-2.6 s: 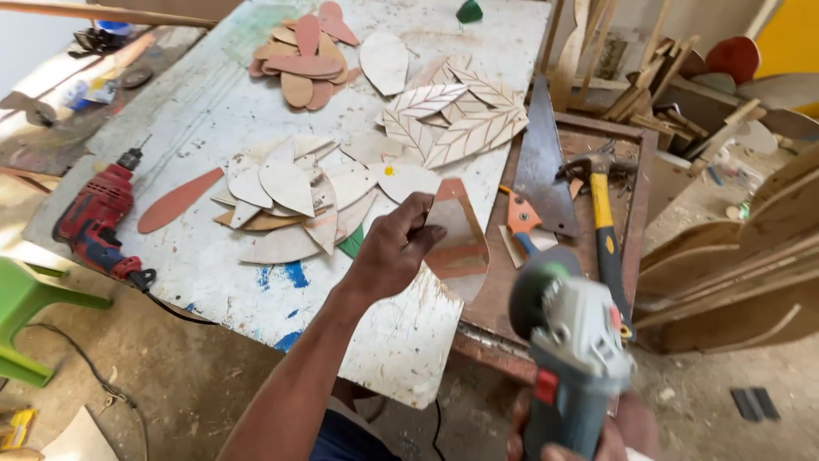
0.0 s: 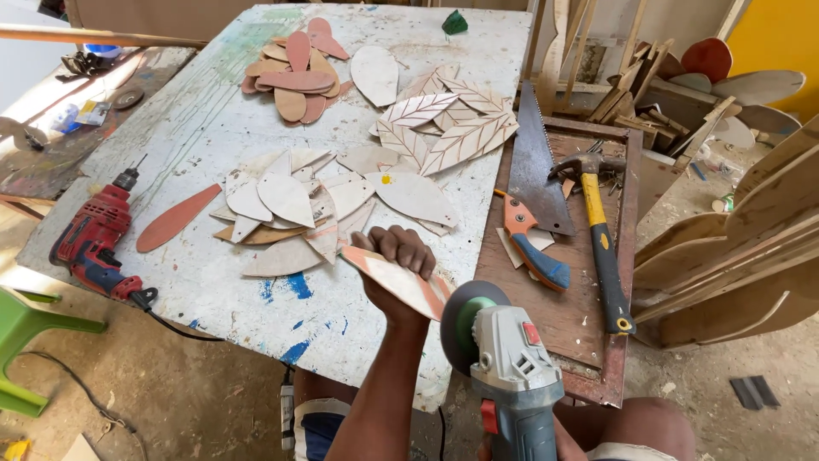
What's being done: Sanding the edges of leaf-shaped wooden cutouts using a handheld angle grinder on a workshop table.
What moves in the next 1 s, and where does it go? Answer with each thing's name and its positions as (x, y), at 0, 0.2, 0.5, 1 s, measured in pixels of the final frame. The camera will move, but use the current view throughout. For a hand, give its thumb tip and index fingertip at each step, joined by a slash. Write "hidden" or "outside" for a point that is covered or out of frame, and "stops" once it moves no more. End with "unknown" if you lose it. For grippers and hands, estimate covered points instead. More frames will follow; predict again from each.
angle grinder: hidden (535, 370) (570, 368) (567, 344)
veined wooden leaf with orange-marked back: (399, 282) (396, 280) (396, 274) (449, 293)
left hand: (354, 240)/(391, 258) (345, 231)/(381, 255) (331, 232)/(377, 238) (433, 259)/(434, 256)

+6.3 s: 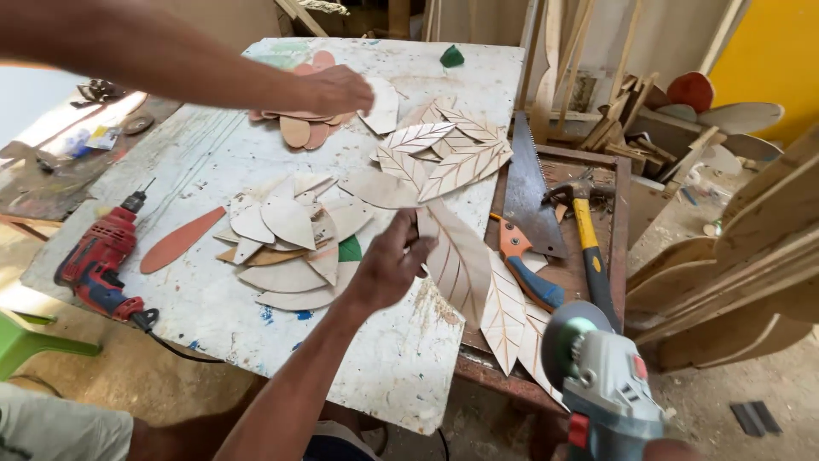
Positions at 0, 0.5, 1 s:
veined wooden leaf with orange stripes: (454, 260) (469, 340) (465, 339)
left hand: (431, 241)/(427, 227) (458, 320)/(461, 307) (442, 326)/(455, 310)

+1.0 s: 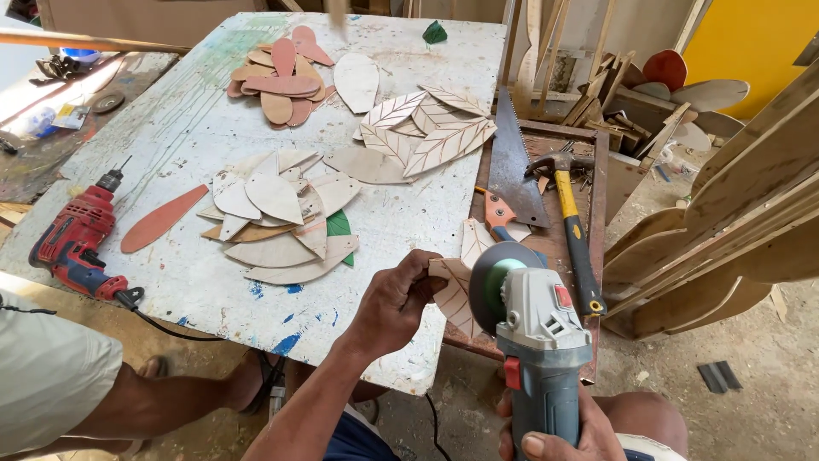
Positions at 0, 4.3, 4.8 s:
veined wooden leaf with orange stripes: (454, 295) (439, 293) (428, 297)
left hand: (432, 284)/(444, 267) (421, 288)/(419, 282) (423, 290)/(434, 279)

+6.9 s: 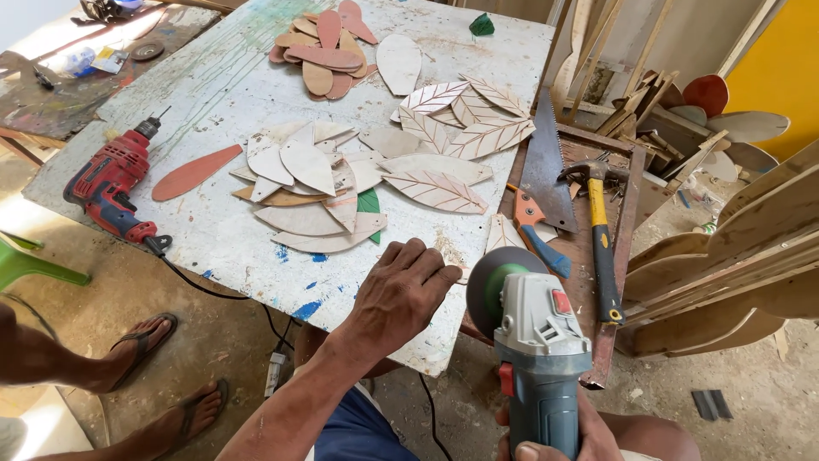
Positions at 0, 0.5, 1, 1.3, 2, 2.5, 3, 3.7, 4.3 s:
angle grinder: (540, 346) (549, 350) (553, 352) (547, 355) (557, 352) (580, 357) (579, 363) (570, 345) (554, 341)
veined wooden leaf with orange stripes: (461, 280) (455, 273) (467, 284) (467, 282) (451, 296) (432, 294) (412, 301) (460, 300) (472, 284)
left hand: (445, 272)/(455, 269) (452, 286)/(462, 275) (454, 290)/(464, 281) (446, 287)/(459, 281) (428, 294)/(432, 287) (381, 289)/(380, 288) (373, 313)/(348, 307) (459, 281)/(461, 274) (456, 269)/(462, 263)
right hand: (525, 439)/(521, 370) (542, 445)/(526, 393) (547, 454)/(523, 403) (545, 449)/(523, 399) (555, 439)/(531, 396) (569, 416)/(554, 389) (567, 419)/(544, 405) (554, 419)/(535, 375) (544, 414)/(526, 368)

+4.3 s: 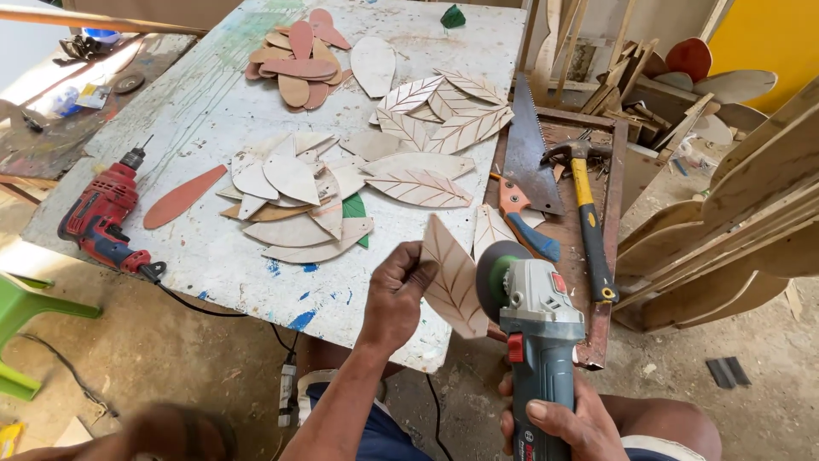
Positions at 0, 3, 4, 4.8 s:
angle grinder: (540, 327) (536, 343) (561, 338) (546, 333)
veined wooden leaf with orange stripes: (453, 278) (376, 215) (401, 225) (406, 248)
left hand: (435, 265)/(442, 258) (389, 223)/(395, 200) (346, 244)/(344, 225) (344, 251)/(333, 235)
right hand: (533, 400)/(516, 356) (557, 414)/(521, 376) (547, 409)/(540, 372) (549, 415)/(522, 374)

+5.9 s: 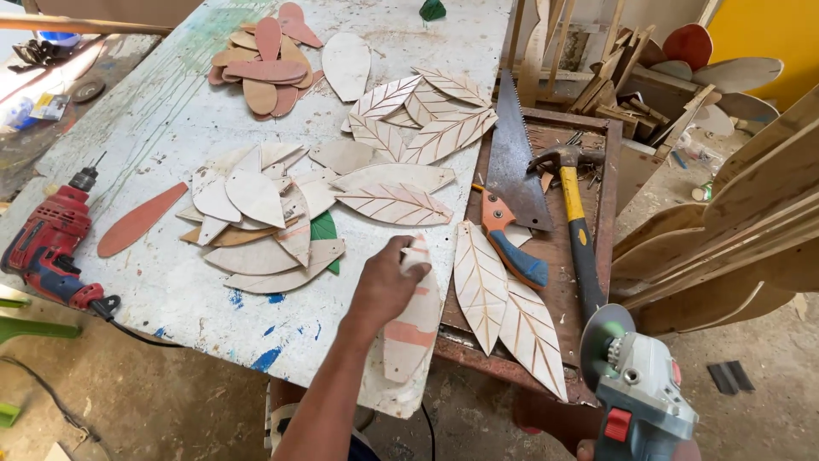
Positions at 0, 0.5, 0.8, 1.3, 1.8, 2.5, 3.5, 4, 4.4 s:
angle grinder: hidden hidden hidden (571, 398) (574, 400) (548, 407) (540, 402) (529, 415) (546, 409)
veined wooden leaf with orange stripes: (411, 314) (420, 392) stops
veined wooden leaf with yellow spot: (480, 284) (497, 295) (512, 309) (453, 391) (365, 385) (364, 379) (392, 367) (347, 348) (393, 374)
left hand: (426, 269)/(415, 247) (493, 268)/(450, 236) (489, 274)/(490, 258) (461, 341)/(468, 338) (407, 334)/(441, 320) (405, 334)/(436, 335) (412, 336)/(427, 336) (404, 328)/(424, 334) (400, 338)/(419, 347)

